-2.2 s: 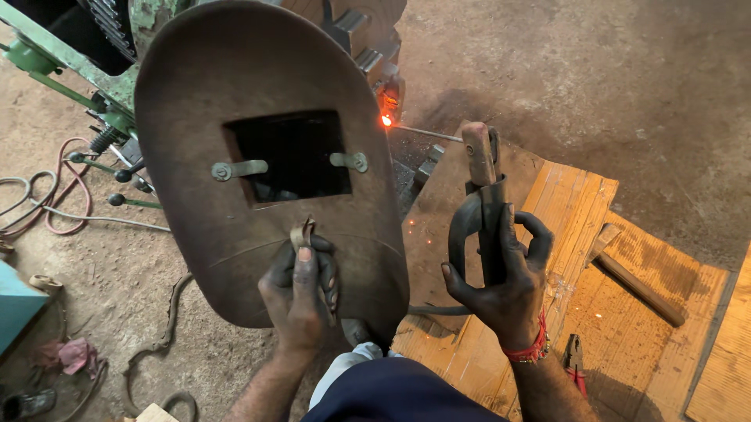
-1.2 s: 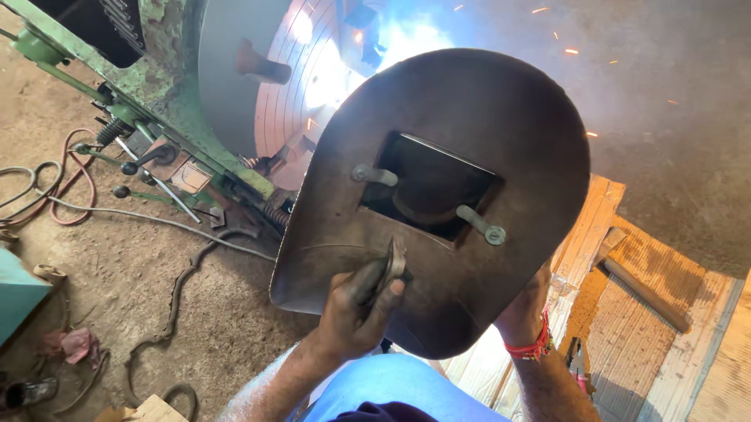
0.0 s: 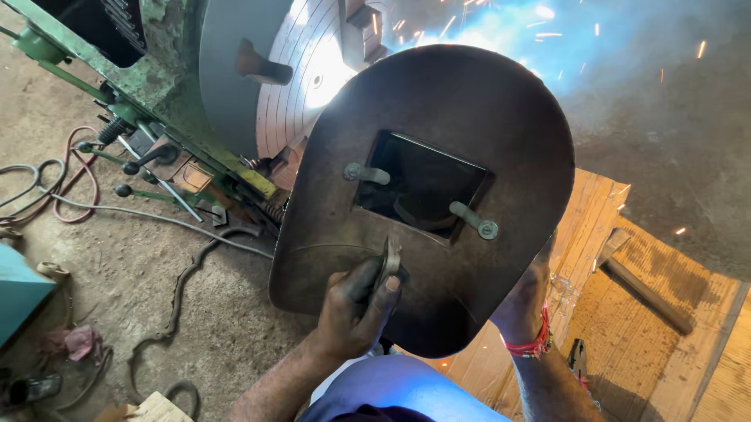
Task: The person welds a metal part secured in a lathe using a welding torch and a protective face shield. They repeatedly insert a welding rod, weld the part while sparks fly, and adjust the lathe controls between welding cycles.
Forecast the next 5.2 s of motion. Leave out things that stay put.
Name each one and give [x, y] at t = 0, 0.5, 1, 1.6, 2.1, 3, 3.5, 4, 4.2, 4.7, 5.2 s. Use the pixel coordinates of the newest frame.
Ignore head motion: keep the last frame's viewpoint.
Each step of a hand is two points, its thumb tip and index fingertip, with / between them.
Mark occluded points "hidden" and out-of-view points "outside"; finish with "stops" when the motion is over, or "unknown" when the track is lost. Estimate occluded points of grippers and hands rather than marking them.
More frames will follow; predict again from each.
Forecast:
dark handheld welding shield: [422, 199] [421, 199] [418, 199] [418, 200] [266, 171] [362, 183] [419, 206] stops
welding electrode holder with rod: hidden hidden hidden hidden [489, 201] [487, 225] hidden hidden hidden hidden hidden
left hand: [396, 279]/[393, 289] [394, 278]/[399, 281] [394, 278]/[399, 280] [393, 279]/[396, 280] [303, 254]/[326, 253] [358, 266]/[373, 269] [394, 284]/[398, 290] [392, 281]/[398, 288] [393, 281]/[396, 292] [395, 281]/[396, 293] [395, 281]/[391, 296]
right hand: [464, 270]/[482, 252] [465, 268]/[484, 248] [462, 266]/[476, 245] [464, 258]/[479, 239] [451, 256]/[509, 195] [450, 250]/[490, 198] [462, 261]/[482, 231] [479, 259]/[491, 238] [480, 259]/[485, 241] [463, 267]/[480, 245] [465, 267]/[477, 249]

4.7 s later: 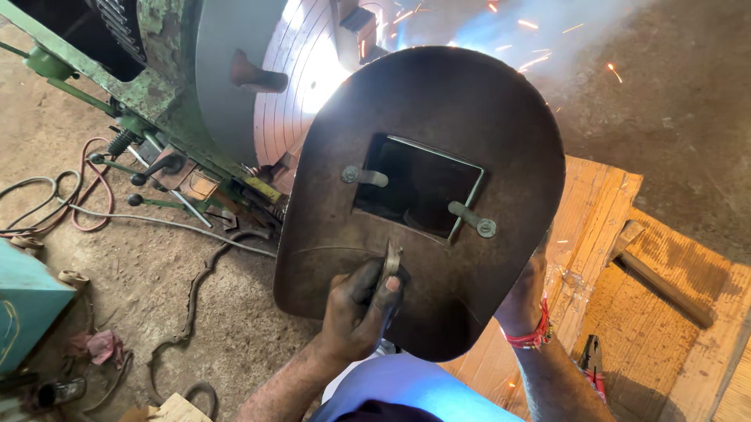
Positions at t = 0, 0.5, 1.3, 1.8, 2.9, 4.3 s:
dark handheld welding shield: [419, 203] [421, 204] [426, 209] [446, 221] [470, 247] hidden
left hand: [397, 280]/[399, 293] [397, 280]/[395, 295] [401, 282]/[399, 297] [440, 264]/[429, 263] [392, 293]/[390, 283] outside
right hand: [469, 263]/[486, 240] [471, 263]/[483, 245] [470, 259]/[480, 241] [557, 269]/[569, 249] [518, 259]/[545, 245] [120, 228]/[98, 224]

